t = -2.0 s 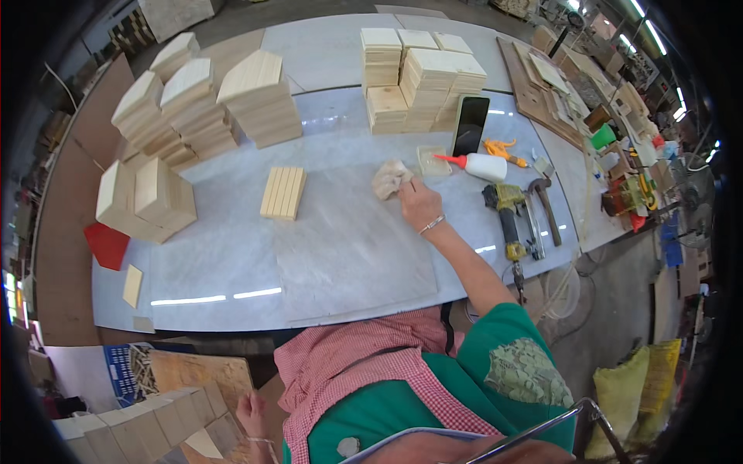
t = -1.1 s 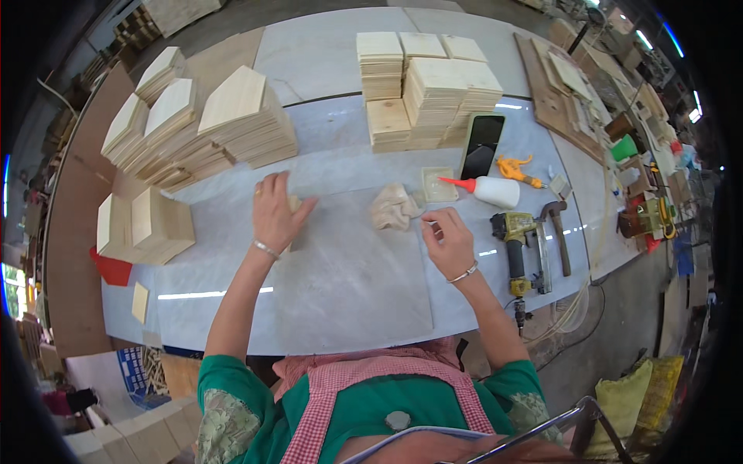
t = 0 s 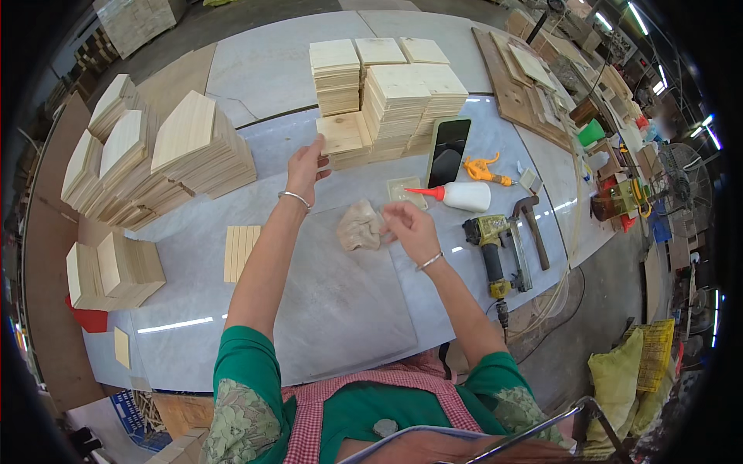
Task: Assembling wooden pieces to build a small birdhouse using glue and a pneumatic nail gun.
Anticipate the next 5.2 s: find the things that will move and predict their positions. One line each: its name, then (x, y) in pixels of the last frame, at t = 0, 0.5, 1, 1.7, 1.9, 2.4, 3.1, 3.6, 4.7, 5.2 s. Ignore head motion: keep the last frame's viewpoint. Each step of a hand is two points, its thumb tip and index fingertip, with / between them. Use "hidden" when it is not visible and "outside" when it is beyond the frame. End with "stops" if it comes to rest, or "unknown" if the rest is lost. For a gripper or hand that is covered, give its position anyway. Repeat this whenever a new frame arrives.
short stack of square wooden panels: (345, 139) (347, 143) (329, 165) (321, 160) (331, 153) (336, 154) (340, 152) (342, 143) stops
thin square wooden panel: hidden hidden hidden hidden hidden (332, 141) (337, 139) (339, 182) (339, 235) (300, 250)
thick rectangular wooden piece: hidden hidden hidden hidden hidden hidden hidden hidden (300, 280) (318, 284)
left hand: (320, 138)/(325, 151) (308, 133)/(329, 144) (314, 145)/(315, 159) (288, 159)/(287, 156) (300, 149)/(320, 155) (308, 143)/(312, 150) (321, 142)/(316, 136) (304, 185)/(302, 176) (289, 284)/(287, 274) (307, 294)/(304, 286)
right hand: (385, 219)/(383, 213) (366, 173)/(372, 165) (338, 190)/(337, 191) (335, 170)/(338, 170) (339, 165)/(344, 143) (343, 166)/(341, 151) (354, 164)/(356, 148) (350, 188)/(351, 183) (360, 231)/(352, 232) (313, 235)/(313, 245)

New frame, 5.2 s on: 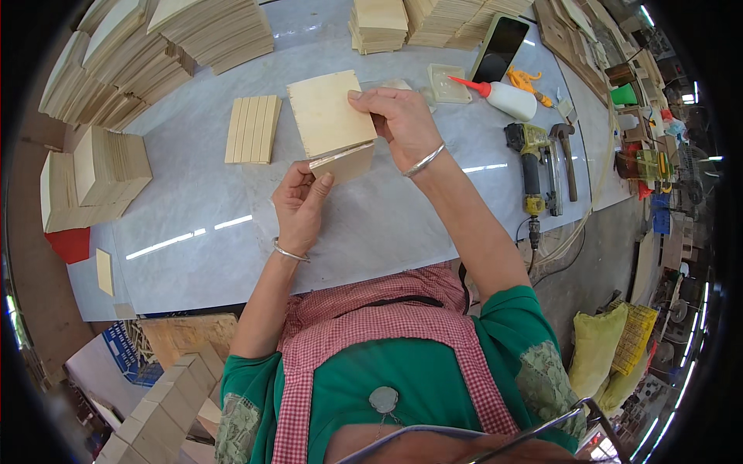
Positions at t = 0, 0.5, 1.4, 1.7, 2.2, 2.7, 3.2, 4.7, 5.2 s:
thin square wooden panel: (331, 113) (331, 125) stops
left hand: (329, 175)/(325, 165) (329, 176)/(325, 167) (325, 168)/(318, 147) stops
right hand: (351, 94)/(349, 108) (348, 106)/(346, 118) (373, 146)/(365, 124) (370, 155)/(360, 141) (369, 153)/(359, 141) (371, 154)/(370, 132) (376, 160)/(376, 146) (369, 154)/(373, 147) (376, 172)/(376, 149)

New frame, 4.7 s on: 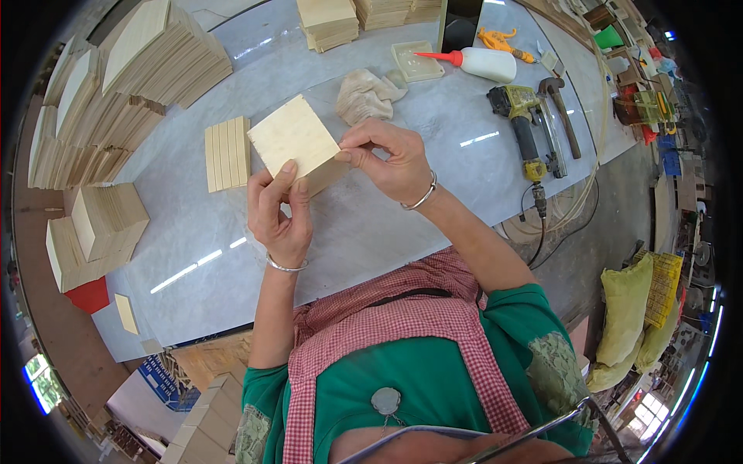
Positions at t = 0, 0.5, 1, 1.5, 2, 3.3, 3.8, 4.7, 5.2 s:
yellow pneumatic nail gun: (524, 123) (524, 123) (524, 123) (524, 123) (524, 123) (523, 110) (447, 129) (413, 142) (399, 151)
left hand: (299, 182)/(290, 164) (298, 181)/(290, 163) (300, 183)/(291, 165) (301, 182)/(291, 165) (304, 186)/(294, 168) (315, 178)/(303, 163) (319, 177)/(306, 161) stops
right hand: (342, 155)/(344, 147) (351, 173)/(345, 150) (352, 175)/(347, 150) (350, 171)/(345, 151) (346, 161)/(337, 139) (526, 144)/(543, 113) (454, 198)/(466, 188) (416, 229)/(436, 209) unknown

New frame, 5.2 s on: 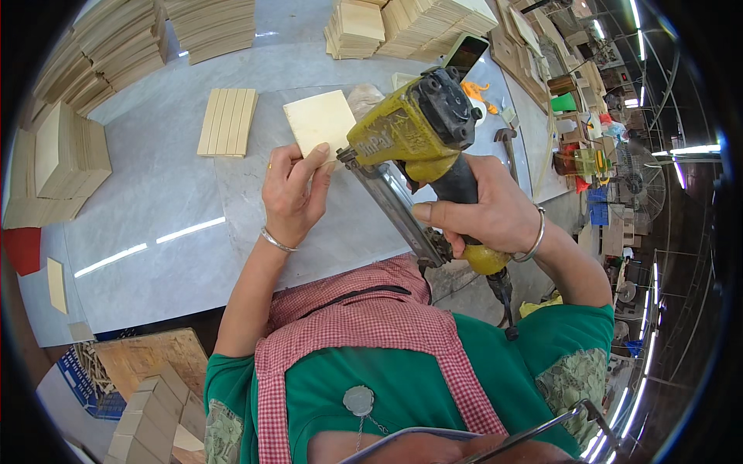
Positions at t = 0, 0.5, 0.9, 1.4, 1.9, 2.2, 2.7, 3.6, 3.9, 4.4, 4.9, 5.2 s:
yellow pneumatic nail gun: (434, 151) (412, 155) (383, 166) (317, 178) (273, 198) (345, 190) (492, 169) (495, 161) stops
white glue bottle with red nozzle: (477, 113) (477, 113) (477, 113) (477, 113) (477, 113) (477, 113) (477, 113) (463, 112) (498, 109) (426, 108) (418, 107) (436, 112)
thin square wooden panel: (320, 125) (322, 129) (318, 128) (315, 125) (316, 126) (318, 128) (341, 132) (324, 148) (323, 145) (316, 145) stops
thick rectangular wooden piece: (336, 166) (327, 172) (317, 173) (315, 174) (313, 175) (312, 175) (380, 170) (316, 168) (331, 166) stops
left hand: (322, 164)/(325, 146) (316, 168)/(314, 151) (309, 167)/(309, 154) (310, 166)/(309, 157) (296, 178)/(307, 162) (301, 179)/(309, 159) (299, 164)/(300, 158) (279, 202)/(267, 183) (304, 187)/(294, 174) (308, 185)/(298, 171) stops

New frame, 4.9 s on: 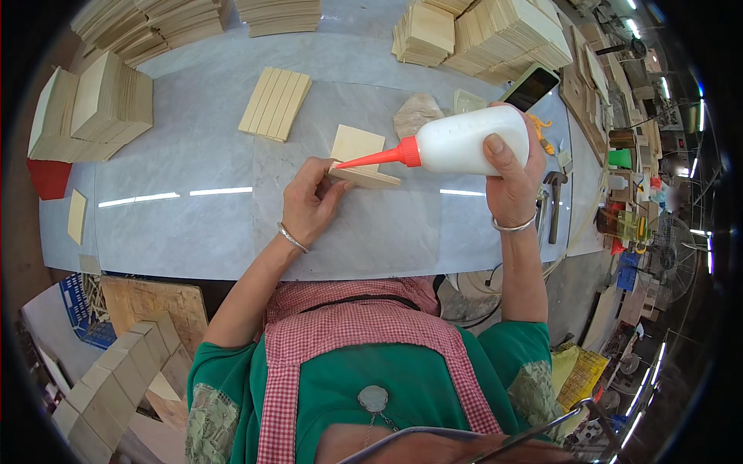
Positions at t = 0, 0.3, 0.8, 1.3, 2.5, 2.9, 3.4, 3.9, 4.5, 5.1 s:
white glue bottle with red nozzle: (467, 142) (486, 152) (521, 176) (538, 151) (518, 140) stops
thick rectangular wooden piece: (366, 177) (366, 177) (366, 177) (370, 175) (370, 175) (376, 168) (415, 181) (416, 178) (422, 180) (422, 179)
thin square wooden panel: hidden hidden hidden (434, 26) (412, 65) (385, 108) (370, 125) (358, 126) stops
left hand: (347, 184)/(340, 168) (346, 184)/(340, 168) (343, 183)/(337, 170) (304, 118)/(309, 96) (367, 77)/(368, 49) (347, 181)/(345, 166) (368, 181)/(361, 138) (358, 167)/(359, 143) (347, 162)/(350, 141) (352, 164)/(355, 142)
right hand: (489, 139)/(498, 106) (502, 149)/(513, 112) (534, 175)/(543, 141) (559, 151)/(539, 143) (436, 92)/(433, 107) (425, 120)/(420, 129) (408, 135)/(407, 146) (410, 136)/(401, 138) (415, 174)/(421, 163) (406, 169)/(420, 151)

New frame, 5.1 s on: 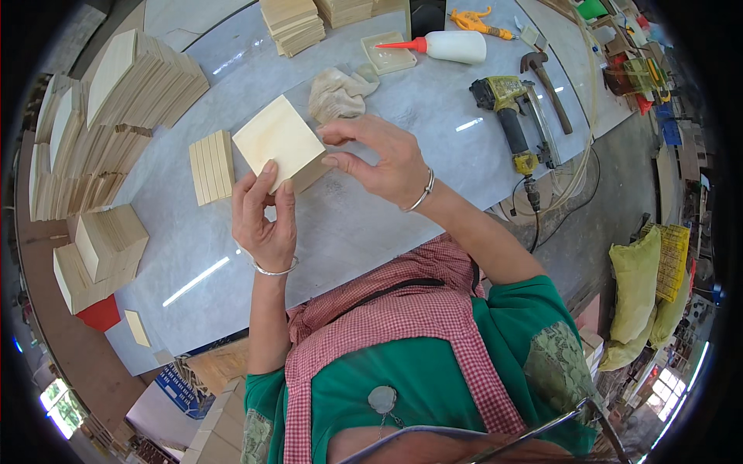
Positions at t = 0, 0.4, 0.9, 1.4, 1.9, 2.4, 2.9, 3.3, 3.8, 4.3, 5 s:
yellow pneumatic nail gun: (511, 114) (511, 114) (511, 114) (511, 114) (508, 108) (522, 114) (364, 139) (352, 142) (347, 143) (313, 163) hidden
thick rectangular wooden piece: (310, 174) (309, 176) (309, 174) (309, 173) (306, 173) (291, 183) (291, 184) (290, 185) (289, 183) (285, 188) (274, 196)
thin square wooden panel: (279, 143) (278, 141) (280, 141) (280, 142) (286, 138) (296, 131) stops
left hand: (285, 183)/(271, 165) (289, 182)/(272, 164) (288, 181)/(273, 163) (289, 180)/(272, 163) (292, 178)/(276, 161) (295, 177)/(281, 159) (299, 174)/(286, 156) (300, 173)/(286, 156) (303, 174)/(285, 157) (301, 173)/(286, 156) (295, 180)/(278, 166)
right hand: (329, 159)/(327, 135) (328, 153)/(315, 144) (334, 155)/(323, 134) (340, 170)/(333, 148) (501, 137)/(516, 105) (522, 140)/(527, 129) (411, 197)/(429, 185) (402, 198)/(418, 185) (399, 200)/(413, 182) (373, 216)/(402, 208) unknown

